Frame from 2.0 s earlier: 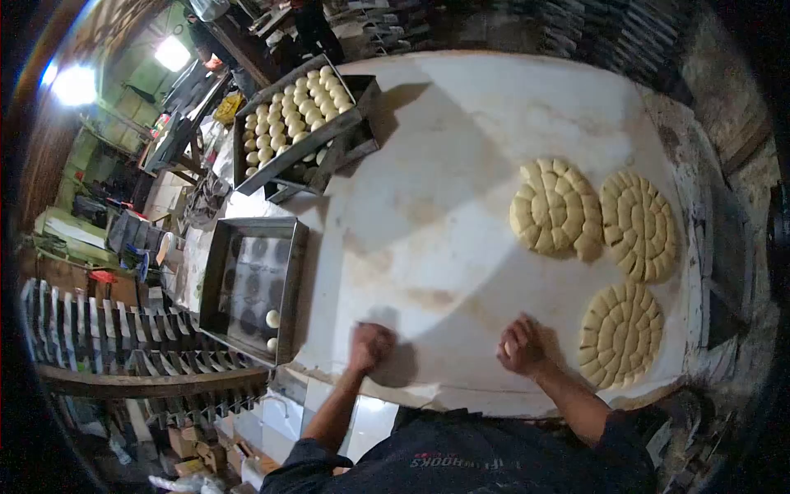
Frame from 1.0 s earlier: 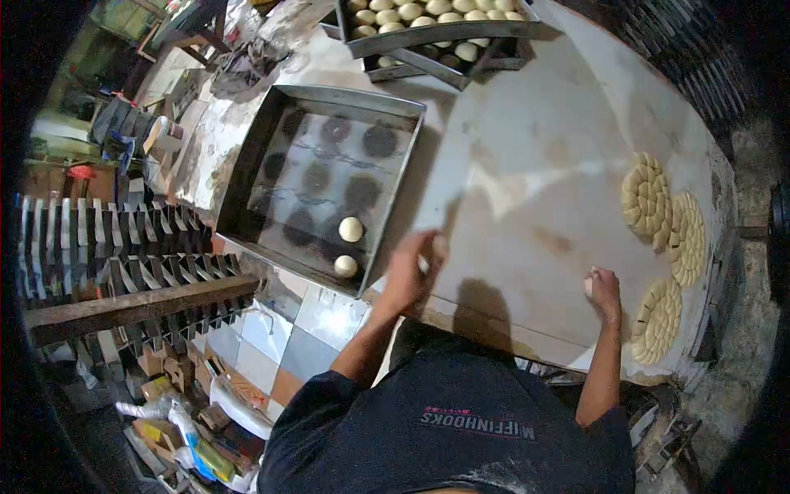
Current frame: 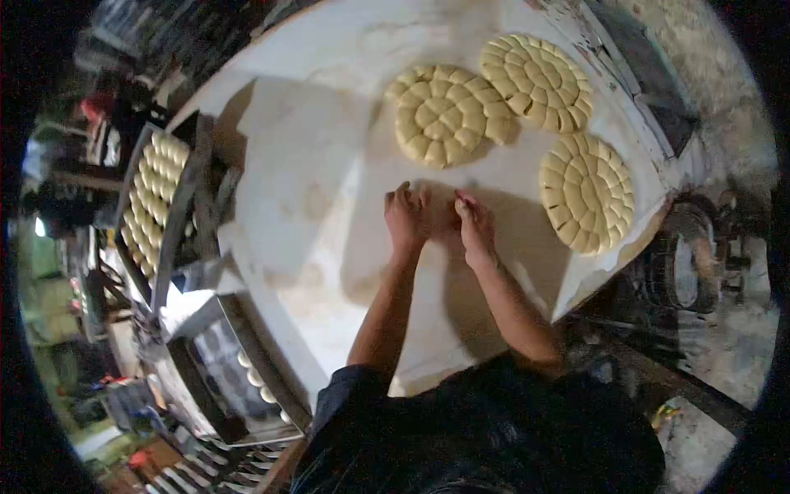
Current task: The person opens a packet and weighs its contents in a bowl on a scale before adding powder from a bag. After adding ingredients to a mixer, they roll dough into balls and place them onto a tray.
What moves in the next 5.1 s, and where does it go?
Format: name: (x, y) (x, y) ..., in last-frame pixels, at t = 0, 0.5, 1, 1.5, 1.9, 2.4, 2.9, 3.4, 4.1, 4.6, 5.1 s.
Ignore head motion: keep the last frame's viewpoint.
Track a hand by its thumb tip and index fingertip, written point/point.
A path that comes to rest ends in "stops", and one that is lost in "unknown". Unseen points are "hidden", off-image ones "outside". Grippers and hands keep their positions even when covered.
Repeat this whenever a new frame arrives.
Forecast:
pale dough ball: hidden (426, 159) (404, 314) (350, 322) (379, 344) (343, 330) (312, 359) (235, 335) stops
pale dough ball: hidden (436, 158) (436, 305) (490, 260) (496, 278) (482, 237) (493, 242) (221, 314) stops
pale dough ball: hidden hidden hidden hidden hidden hidden hidden hidden (408, 143) (381, 304) (355, 378)
pale dough ball: hidden hidden hidden hidden hidden hidden hidden hidden (413, 156) (410, 290) (516, 289)
left hand: (424, 186)/(410, 182) (436, 144)/(448, 148) (415, 323)/(409, 312) (369, 317)/(351, 308) (390, 332)/(382, 320) (351, 312)/(347, 309) (299, 361)/(290, 355) (230, 338)/(198, 339) (411, 122)/(397, 131) (380, 294)/(385, 286) (358, 368)/(347, 360)
right hand: (461, 197)/(456, 188) (461, 142)/(451, 150) (435, 319)/(445, 301) (485, 269)/(491, 254) (486, 280)/(482, 270) (467, 238)/(466, 229) (474, 250)/(465, 240) (220, 335)/(209, 325) (497, 267)/(499, 261) (431, 298)/(440, 287) (495, 282)/(502, 270)

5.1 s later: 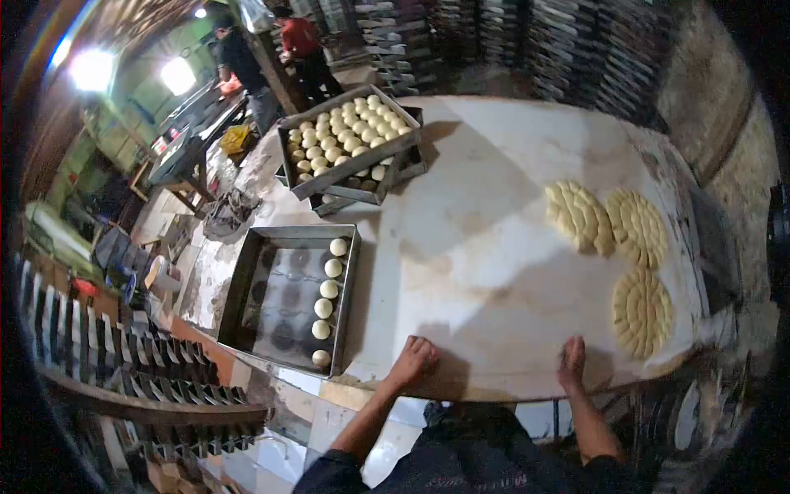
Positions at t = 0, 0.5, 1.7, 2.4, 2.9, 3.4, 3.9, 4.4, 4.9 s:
pale dough ball: (422, 356) (457, 349) (293, 346) (301, 355) stops
pale dough ball: (568, 358) (548, 348) (480, 303) (302, 328) stops
pale dough ball: hidden hidden hidden hidden (545, 204) (502, 262) (447, 336) (486, 313) (478, 316)
pale dough ball: hidden hidden hidden hidden (539, 217) (496, 280) (540, 337) (537, 329) (542, 330)
left hand: (433, 347)/(429, 337) (473, 340)/(469, 330) (314, 337)/(302, 322) (439, 282)/(424, 256) (558, 198)/(546, 200) (511, 259)/(500, 251) (456, 341)/(445, 325) (499, 314)/(489, 300) (483, 309)/(478, 303)
right hand: (563, 336)/(569, 333) (542, 340)/(544, 333) (471, 304)/(464, 292) (515, 315)/(520, 308) (577, 326)/(580, 324) (571, 317)/(575, 314) (544, 334)/(548, 330) (541, 322)/(550, 311) (547, 318)/(549, 309)

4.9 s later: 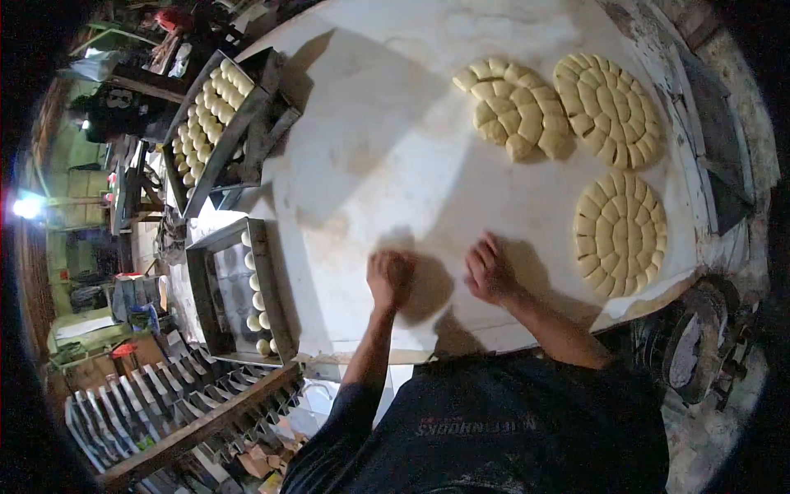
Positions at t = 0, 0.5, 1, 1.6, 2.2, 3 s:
pale dough ball: (394, 273) (375, 277) (243, 303) stops
pale dough ball: (481, 270) (476, 257) (256, 282) (243, 284) stops
pale dough piece: hidden hidden hidden hidden (465, 141) (350, 316)
pale dough piece: hidden hidden hidden hidden (475, 152) (510, 297)
left hand: (398, 263)/(391, 257) (376, 270)/(374, 257) (246, 301)/(233, 294) (363, 225)/(349, 202) (461, 124)/(448, 133) (356, 316)/(344, 304)
right hand: (476, 265)/(478, 254) (471, 257)/(464, 246) (242, 296)/(230, 287) (427, 261)/(430, 249) (514, 270)/(518, 268) (513, 292)/(518, 286)

